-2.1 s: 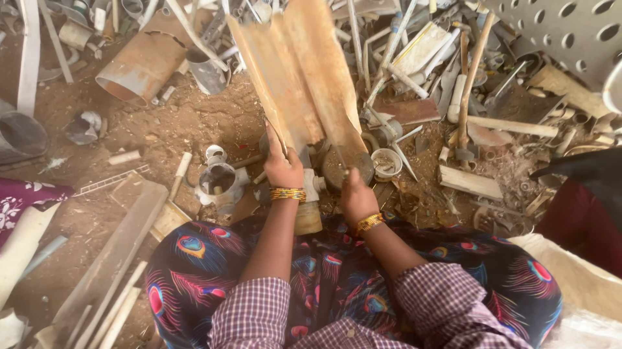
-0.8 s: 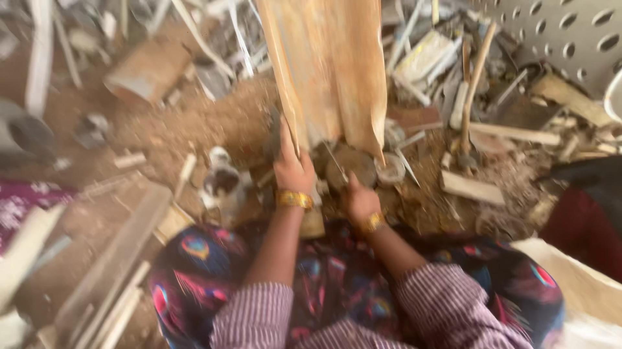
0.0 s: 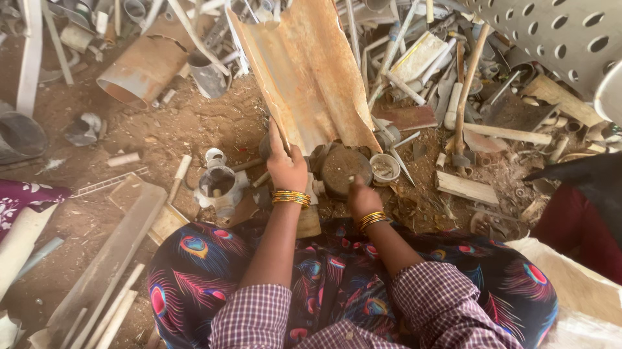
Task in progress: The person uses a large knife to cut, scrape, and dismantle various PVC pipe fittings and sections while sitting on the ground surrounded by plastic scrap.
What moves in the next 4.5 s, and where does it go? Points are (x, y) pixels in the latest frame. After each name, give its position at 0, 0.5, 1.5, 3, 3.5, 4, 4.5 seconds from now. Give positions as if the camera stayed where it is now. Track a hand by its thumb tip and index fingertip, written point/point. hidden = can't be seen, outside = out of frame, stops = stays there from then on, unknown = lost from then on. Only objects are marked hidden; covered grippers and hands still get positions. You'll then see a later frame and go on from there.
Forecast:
large tan broken pipe section: (303, 80) (318, 102) (317, 150) (323, 160) (325, 161) (327, 163) (328, 153)
large knife with cloth-wrapped handle: (350, 174) (343, 188) (329, 214) (329, 202) (338, 205) (341, 206) (316, 184)
left hand: (290, 145)/(267, 117) (299, 155)/(278, 126) (296, 163)/(295, 148) (295, 154)/(302, 149) (298, 156)/(304, 149) (301, 161)/(309, 153) (298, 164)/(310, 157)
right hand: (351, 187)/(353, 184) (347, 189)/(350, 185) (352, 236)/(355, 221) (349, 226)/(347, 212) (359, 216)/(355, 206) (359, 216)/(358, 208) (329, 183)/(327, 180)

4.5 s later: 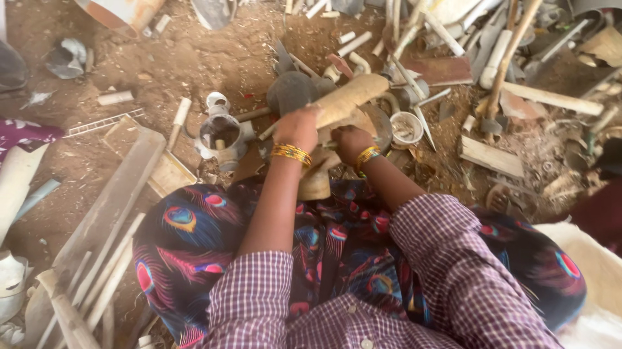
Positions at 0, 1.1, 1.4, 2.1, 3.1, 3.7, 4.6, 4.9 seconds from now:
large tan broken pipe section: (340, 111) (339, 157) (343, 167) (358, 176) (362, 116) (357, 103) (353, 126) (351, 131)
large knife with cloth-wrapped handle: (324, 144) (312, 179) (327, 180) (342, 142) (368, 92) (338, 142) (422, 113) (404, 140)
left hand: (305, 123)/(319, 115) (287, 145)/(312, 124) (282, 158)/(306, 140) (308, 144)/(306, 135) (309, 108)/(309, 110) (291, 111)/(300, 113) (316, 141)/(315, 137) (320, 148)/(316, 144)
right hand: (337, 144)/(335, 140) (343, 181)/(330, 162) (361, 187)/(352, 167) (375, 171)/(369, 149) (374, 129)/(383, 106) (352, 138)/(353, 131) (434, 149)/(445, 131) (421, 153)/(426, 147)

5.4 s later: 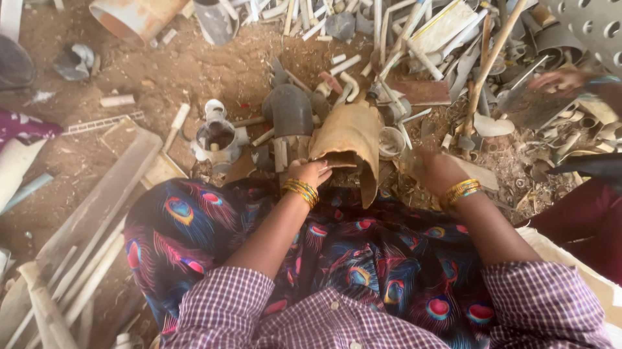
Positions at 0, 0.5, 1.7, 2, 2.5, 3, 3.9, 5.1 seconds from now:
large tan broken pipe section: (348, 143) (349, 143) (350, 137) (356, 140) (356, 141) (354, 139) (283, 83) (251, 81)
large knife with cloth-wrapped handle: (406, 155) (398, 187) (354, 168) (360, 173) (364, 179) (399, 161) (387, 113) (246, 191)
left hand: (322, 163)/(313, 162) (330, 166)/(319, 161) (336, 169)/(322, 154) (338, 168)/(319, 148) (336, 166)/(310, 146) (332, 157)/(329, 152) (281, 114)/(284, 104) (381, 229)/(376, 210)
right hand: (413, 163)/(415, 153) (436, 218)/(422, 188) (371, 183)/(374, 178) (377, 187)/(371, 170) (386, 198)/(386, 191) (444, 185)/(441, 162) (385, 146)/(386, 142) (232, 118)/(217, 110)

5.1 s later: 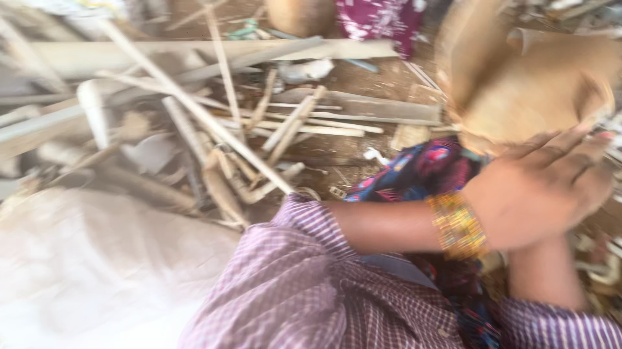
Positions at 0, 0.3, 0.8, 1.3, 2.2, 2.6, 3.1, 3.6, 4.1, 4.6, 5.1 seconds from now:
large tan broken pipe section: (525, 82) (141, 76) hidden hidden hidden hidden hidden hidden hidden hidden hidden
large knife with cloth-wrapped handle: (476, 139) (437, 111) outside outside outside outside outside outside outside outside outside
grey pipe elbow with cream and tan collar: (446, 173) (446, 173) (446, 173) (446, 173) (449, 182) (445, 183) (451, 189) (456, 186) (463, 177) (458, 173) (473, 166)
left hand: (569, 209)/(576, 193) outside (396, 245)/(412, 223) (560, 262)/(576, 246) (449, 165)/(430, 170) (446, 167)/(433, 169) (463, 183)/(437, 170) (444, 195)/(424, 191) (453, 206)/(438, 190) (446, 186)/(430, 182) (466, 168)/(451, 163)
right hand: (466, 108)/(453, 101) (442, 181)/(424, 149) outside outside outside outside outside outside outside outside outside

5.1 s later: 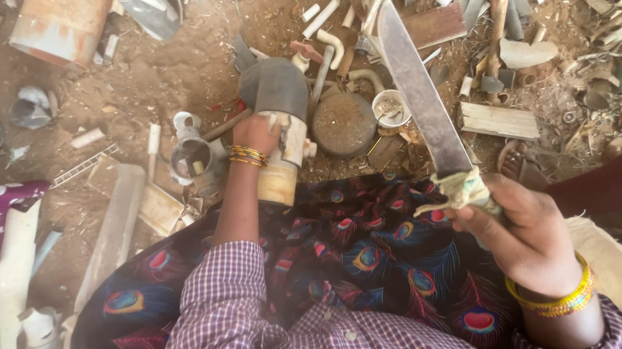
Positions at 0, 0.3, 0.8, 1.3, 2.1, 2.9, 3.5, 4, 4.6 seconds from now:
large knife with cloth-wrapped handle: (432, 121) (481, 121) (519, 124) (503, 115) (421, 133) hidden hidden hidden (405, 107)
grey pipe elbow with cream and tan collar: (280, 121) (343, 88) (386, 128) (370, 120) (368, 118) (367, 107) (366, 98) stops
left hand: (281, 122)/(267, 126) (339, 105)/(321, 109) (363, 137)/(360, 131) (360, 143)/(356, 138) (337, 153)/(328, 142) (324, 179)/(313, 164) (322, 185)/(310, 172) (286, 187)/(274, 178) (249, 82)/(247, 81)
right hand: (470, 213)/(462, 206) (499, 221)/(489, 201) (524, 216)/(515, 197) (517, 210)/(507, 195) (457, 196)/(471, 189) (396, 230)/(398, 226) (394, 259)/(396, 256) (415, 182)/(426, 172) (438, 177)/(439, 183)

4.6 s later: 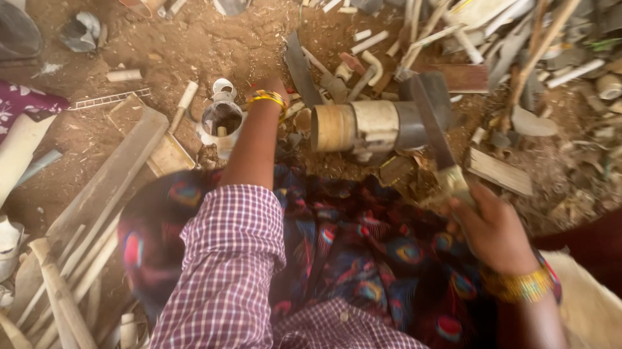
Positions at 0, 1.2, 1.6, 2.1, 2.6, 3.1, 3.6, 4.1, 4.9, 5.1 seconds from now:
large knife with cloth-wrapped handle: (435, 141) (441, 108) (355, 149) (362, 144) (392, 143) (417, 147) (400, 115) (370, 125) (381, 121) (408, 107)
long grey and cream plastic shard: (302, 71) (306, 64) (365, 123) (363, 126) (376, 125) (389, 109) (197, 56) hidden hidden hidden
white multi-outlet drain fitting: (223, 119) (223, 119) (223, 119) (223, 119) (223, 119) (223, 119) (223, 119) (223, 119) (252, 98) (309, 84)
left hand: (284, 96)/(281, 94) (285, 64)/(288, 70) (313, 112)/(319, 120) (315, 120)/(316, 117) (325, 128)/(325, 111) (342, 128)/(354, 105) (222, 100)/(227, 77) (152, 148)/(146, 127) (246, 91)/(243, 90) (297, 94)/(290, 91)
right hand: (452, 200)/(451, 206) (441, 168)/(437, 174) (367, 190)/(377, 163) (375, 181)/(379, 167) (384, 174)/(388, 165) (407, 165)/(415, 157) (395, 165)/(402, 162) (378, 171)/(379, 165) (386, 161)/(386, 159) (401, 157)/(403, 152)

